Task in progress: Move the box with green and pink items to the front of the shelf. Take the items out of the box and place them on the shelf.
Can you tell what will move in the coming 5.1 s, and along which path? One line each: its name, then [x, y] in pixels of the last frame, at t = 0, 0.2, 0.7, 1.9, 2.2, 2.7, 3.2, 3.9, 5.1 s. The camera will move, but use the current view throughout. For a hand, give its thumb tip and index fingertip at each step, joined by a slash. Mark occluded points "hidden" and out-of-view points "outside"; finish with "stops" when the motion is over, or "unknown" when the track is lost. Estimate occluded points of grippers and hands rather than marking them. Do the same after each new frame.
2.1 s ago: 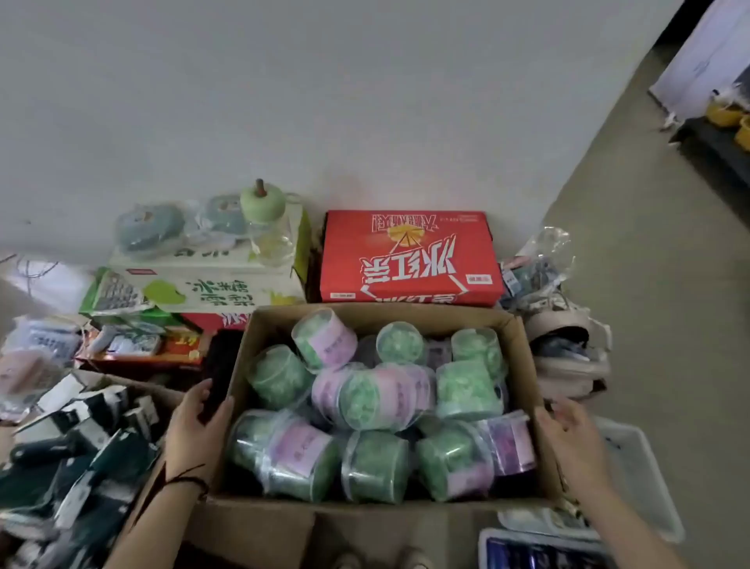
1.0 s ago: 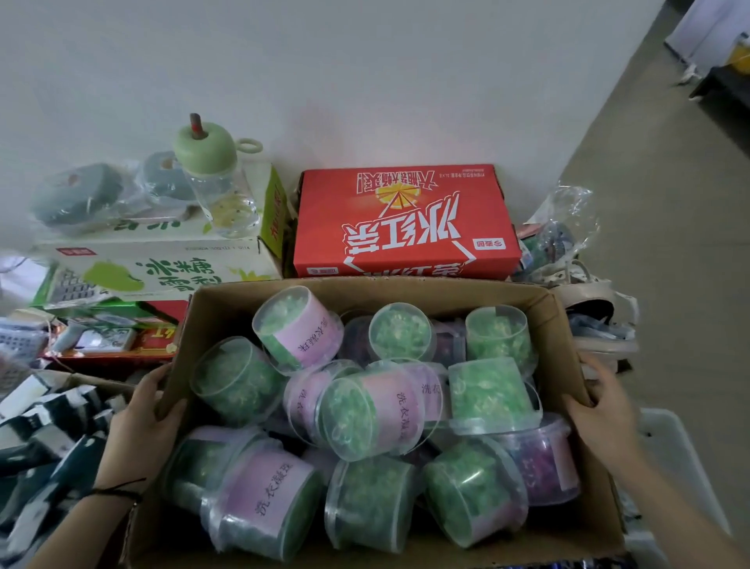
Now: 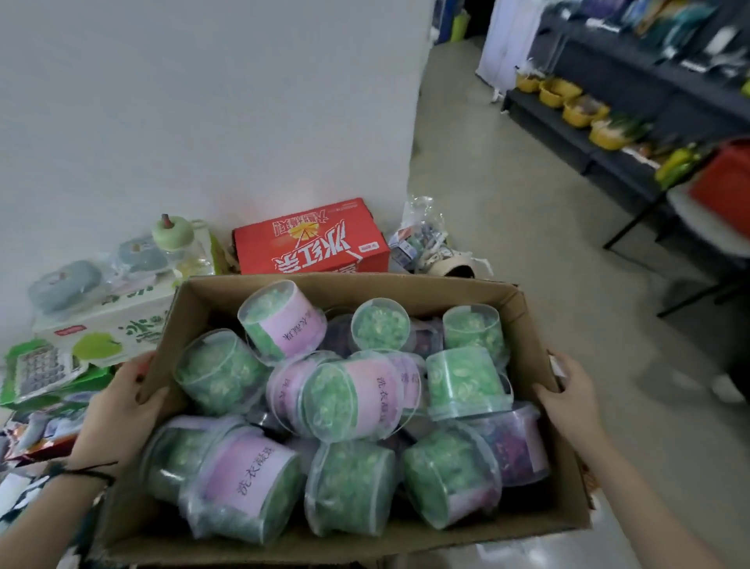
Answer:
open cardboard box: [349, 418] [385, 423] [602, 525] outside hidden hidden hidden hidden hidden
clear tub of green pods with pink label: [352, 399] [392, 406] [629, 521] outside hidden hidden hidden hidden hidden
clear tub of green pods with pink label: [465, 382] [520, 418] outside hidden hidden hidden hidden hidden hidden
clear tub of green pods with pink label: [282, 320] [338, 310] [620, 381] outside hidden hidden hidden hidden hidden
clear tub of green pods with pink label: [291, 391] [332, 383] [567, 448] outside outside hidden hidden hidden hidden
clear tub of green pods with pink label: [244, 483] [273, 467] [479, 498] outside outside hidden hidden hidden hidden
clear tub of green pods with pink label: [352, 487] [373, 496] outside outside outside hidden hidden hidden hidden
clear tub of green pods with pink label: [220, 372] [269, 348] [520, 375] outside outside hidden hidden hidden hidden
left hand: [170, 391]/[162, 358] [217, 357]/[212, 321] [463, 350]/[465, 313] outside outside unknown
right hand: [538, 390]/[541, 350] [596, 444]/[612, 399] outside unknown

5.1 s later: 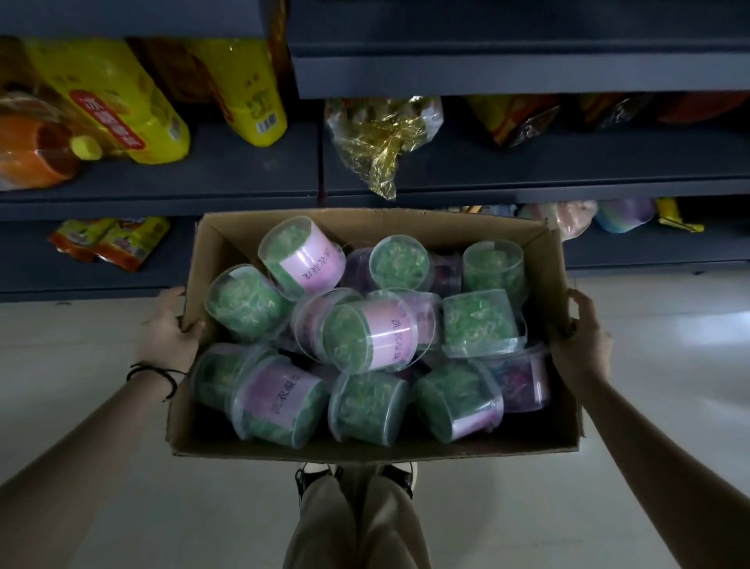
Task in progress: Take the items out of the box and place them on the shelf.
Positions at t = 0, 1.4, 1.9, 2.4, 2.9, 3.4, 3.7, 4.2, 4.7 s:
open cardboard box: [377, 333] [390, 344] stops
clear tub of green pods with pink label: [369, 334] [374, 344] [357, 351] hidden hidden hidden hidden hidden hidden
clear tub of green pods with pink label: [482, 324] [448, 331] [441, 324] hidden hidden hidden hidden hidden hidden
clear tub of green pods with pink label: [281, 401] [264, 399] stops
left hand: [202, 322]/[185, 294] [395, 357]/[349, 325] [385, 352]/[320, 338] unknown
right hand: [555, 328]/[564, 291] [461, 384]/[463, 289] [426, 372]/[461, 285] unknown

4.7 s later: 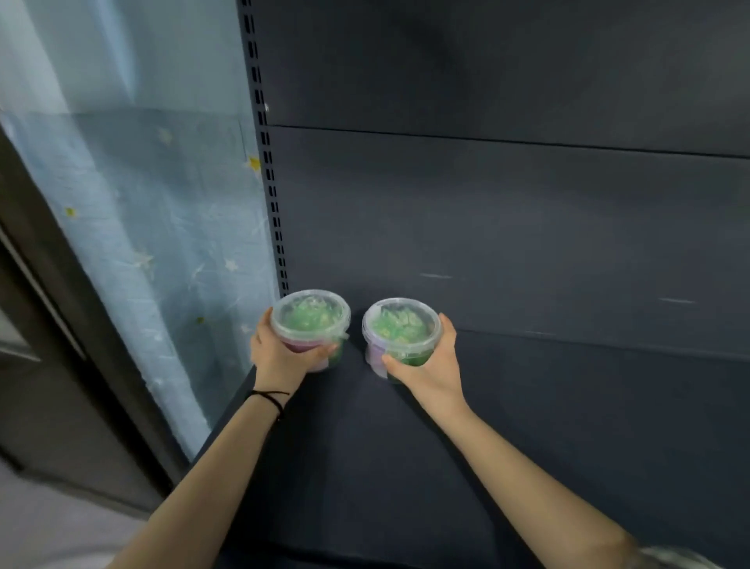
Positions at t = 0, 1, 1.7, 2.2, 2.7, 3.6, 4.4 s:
clear tub of green pods with pink label: [311, 327] [323, 318] stops
left hand: [340, 347]/[282, 307] [496, 447]/[470, 434] outside outside outside outside outside
right hand: [383, 360]/[429, 316] [677, 511]/[686, 480] outside outside outside outside outside

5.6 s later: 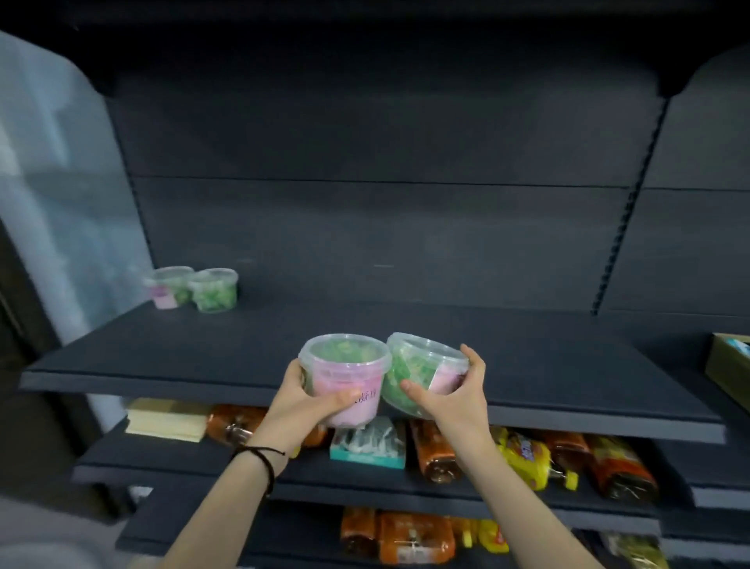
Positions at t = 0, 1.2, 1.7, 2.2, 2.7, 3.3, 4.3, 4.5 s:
clear tub of green pods with pink label: [345, 378] [260, 294] stops
clear tub of green pods with pink label: [422, 375] [308, 294] stops
left hand: [361, 394]/[327, 354] [270, 306]/[240, 294] [262, 302]/[243, 291] [297, 315]/[294, 305] outside/[554, 539] outside outside outside
right hand: [400, 385]/[456, 342] [289, 307]/[332, 278] [290, 308]/[333, 287] [363, 338]/[389, 318] outside outside outside outside

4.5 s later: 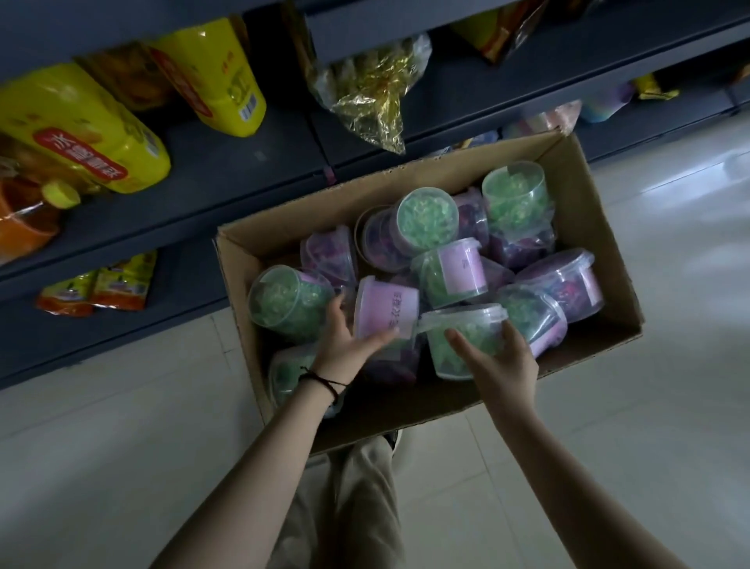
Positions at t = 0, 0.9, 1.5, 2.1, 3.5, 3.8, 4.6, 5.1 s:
clear tub of green pods with pink label: [386, 313] [335, 270] hidden hidden hidden hidden hidden hidden
clear tub of green pods with pink label: [464, 340] [482, 282] hidden hidden hidden hidden hidden hidden
clear tub of green pods with pink label: [288, 302] [288, 302] [288, 302] [288, 302] [288, 302] [288, 302] [288, 302] [312, 299]
left hand: [399, 334]/[357, 294] [339, 274]/[324, 245] unknown
right hand: [446, 329]/[477, 326] [495, 258]/[497, 248] unknown

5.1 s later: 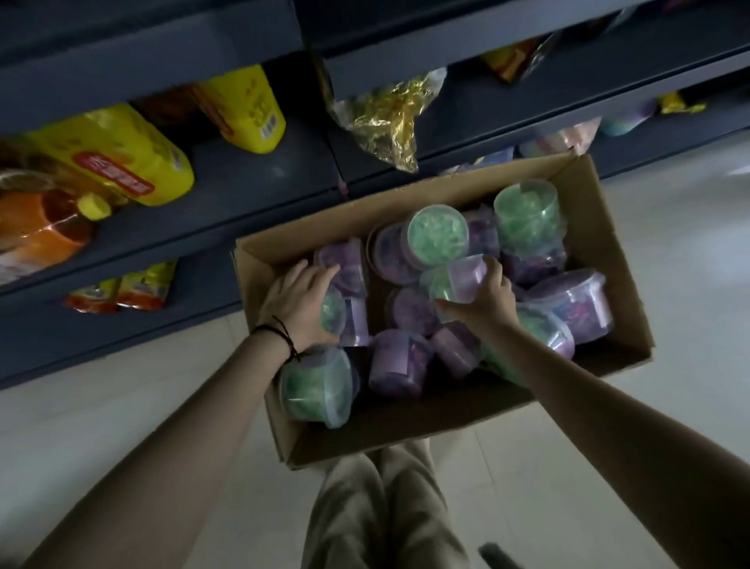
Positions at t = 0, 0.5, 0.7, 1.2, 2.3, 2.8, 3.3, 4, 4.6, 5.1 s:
clear tub of green pods with pink label: [322, 311] [341, 270] [360, 269] hidden hidden hidden hidden hidden hidden hidden
left hand: [343, 337]/[333, 262] [359, 266]/[316, 263] [362, 265]/[357, 264] unknown
right hand: [434, 302]/[482, 257] [430, 288]/[480, 270] [447, 283]/[461, 273] unknown

